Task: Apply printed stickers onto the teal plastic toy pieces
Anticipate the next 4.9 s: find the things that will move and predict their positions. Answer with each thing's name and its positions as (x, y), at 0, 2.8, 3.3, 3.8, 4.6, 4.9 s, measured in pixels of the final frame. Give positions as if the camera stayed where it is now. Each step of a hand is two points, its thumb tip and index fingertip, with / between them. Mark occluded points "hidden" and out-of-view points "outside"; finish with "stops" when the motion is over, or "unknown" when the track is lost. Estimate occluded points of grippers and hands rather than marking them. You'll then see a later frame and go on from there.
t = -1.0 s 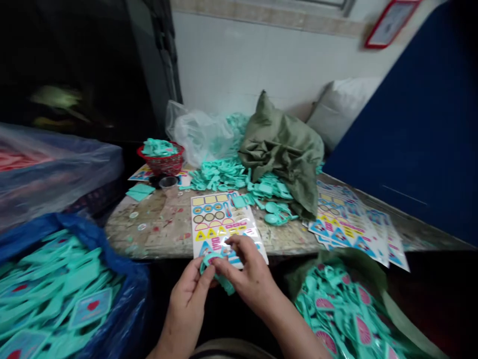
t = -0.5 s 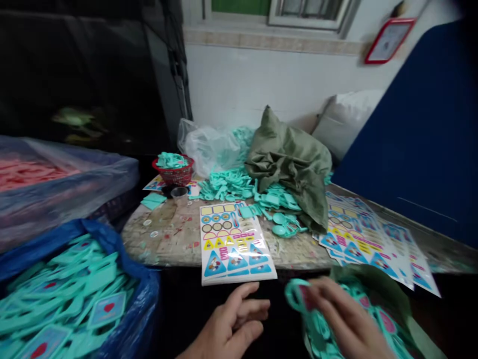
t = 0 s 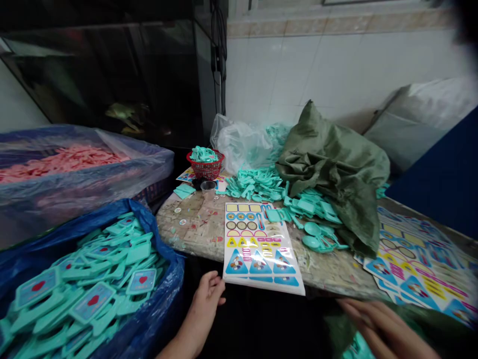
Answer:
colorful printed sticker sheet: (412, 257) (259, 242) (249, 237) stops
teal plastic toy key: hidden hidden (285, 186) (254, 207) (224, 255) (224, 254)
left hand: (224, 276)/(218, 273) (233, 267)/(232, 276) unknown
right hand: (343, 310)/(331, 301) (277, 228)/(276, 226) (269, 194)/(273, 192) (256, 220)/(259, 232) (245, 231)/(244, 235) (243, 232)/(244, 236)

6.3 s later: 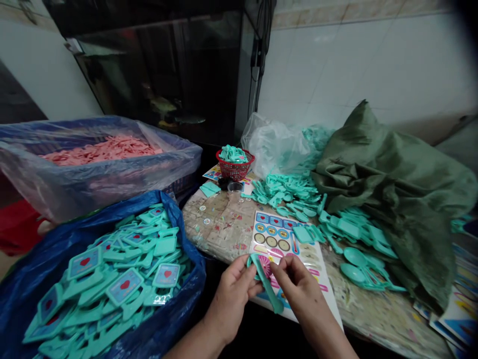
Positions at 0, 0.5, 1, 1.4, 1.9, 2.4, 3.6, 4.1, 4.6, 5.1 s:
teal plastic toy key: (264, 281) (266, 286) (266, 289) (259, 295) (257, 288) (280, 305) hidden hidden hidden hidden
pink semicircle sticker: (267, 266) (266, 270) (264, 273) (259, 281) (257, 282) (282, 294) hidden hidden hidden hidden
left hand: (257, 265)/(265, 256) (259, 269)/(267, 257) (258, 271)/(266, 260) (264, 279)/(267, 278) (262, 275)/(262, 271) (284, 310)/(282, 280) (312, 342)/(308, 340) (296, 327)/(294, 328) (279, 298)/(280, 300) (255, 281)/(257, 286)
right hand: (270, 261)/(279, 274) (270, 267)/(279, 276) (271, 268)/(280, 278) (263, 285)/(278, 288) unknown

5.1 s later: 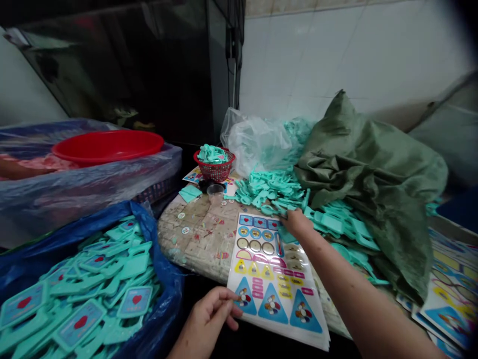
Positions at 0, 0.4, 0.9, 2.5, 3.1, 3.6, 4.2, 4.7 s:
teal plastic toy key: (284, 212) (276, 221) (246, 280) (236, 274) (239, 272) (238, 271) (244, 294) (243, 305)
pink semicircle sticker: (261, 260) (261, 260) (261, 260) (261, 260) (261, 260) (257, 258) (262, 281) (266, 308)
left hand: (232, 298)/(236, 302) (234, 278)/(239, 266) (249, 287)/(253, 269) (240, 259)/(243, 262) (242, 258)/(244, 259) (242, 257)/(244, 258) (263, 287)/(255, 270) (264, 307)/(257, 293)
right hand: (279, 217)/(282, 220) (280, 225)/(290, 237) (271, 265)/(264, 278) (267, 256)/(273, 262) (265, 254)/(270, 257) (260, 261)/(265, 264) (269, 286)/(277, 293) (269, 308)/(271, 306)

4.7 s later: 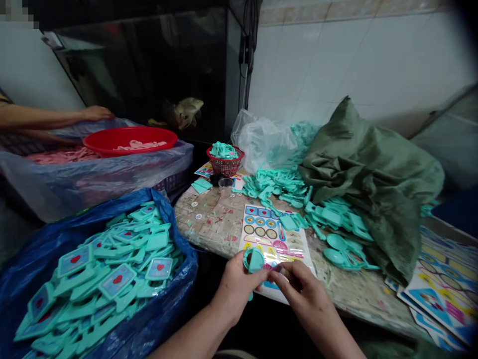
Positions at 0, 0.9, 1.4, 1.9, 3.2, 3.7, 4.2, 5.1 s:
teal plastic toy key: (253, 270) (259, 282) (269, 289) (269, 292) (296, 346) hidden hidden hidden
pink semicircle sticker: (272, 274) (273, 274) (270, 274) (269, 275) (301, 327) hidden hidden hidden
left hand: (271, 270)/(264, 262) (262, 267)/(269, 265) (268, 277)/(272, 267) (268, 280)/(272, 271) (297, 325)/(304, 322) outside (289, 328)/(293, 323) (266, 285)/(263, 284)
right hand: (274, 273)/(276, 274) (282, 273)/(279, 284) (276, 273)/(279, 287) (275, 274)/(277, 286) (305, 309)/(302, 329) unknown

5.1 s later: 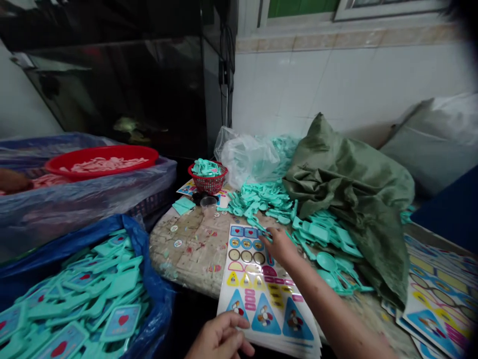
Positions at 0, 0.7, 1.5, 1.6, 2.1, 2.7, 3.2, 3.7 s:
teal plastic toy key: (262, 230) (237, 286) (244, 293) (244, 294) (245, 293) (245, 292) (247, 296) (248, 310)
pink semicircle sticker: (270, 272) (270, 272) (270, 272) (270, 272) (270, 272) (271, 270) (263, 281) (249, 292)
left hand: (252, 335)/(250, 329) (234, 278)/(242, 273) (246, 274)/(245, 279) (246, 274)/(245, 280) (245, 272)/(242, 282) (247, 273)/(245, 280) (243, 276)/(247, 276) (243, 296)/(250, 282)
right hand: (262, 236)/(266, 232) (244, 298)/(249, 320) (277, 267)/(279, 272) (277, 265)/(279, 270) (275, 264)/(277, 268) (269, 267)/(278, 269) (267, 276)/(276, 289) (253, 289)/(263, 297)

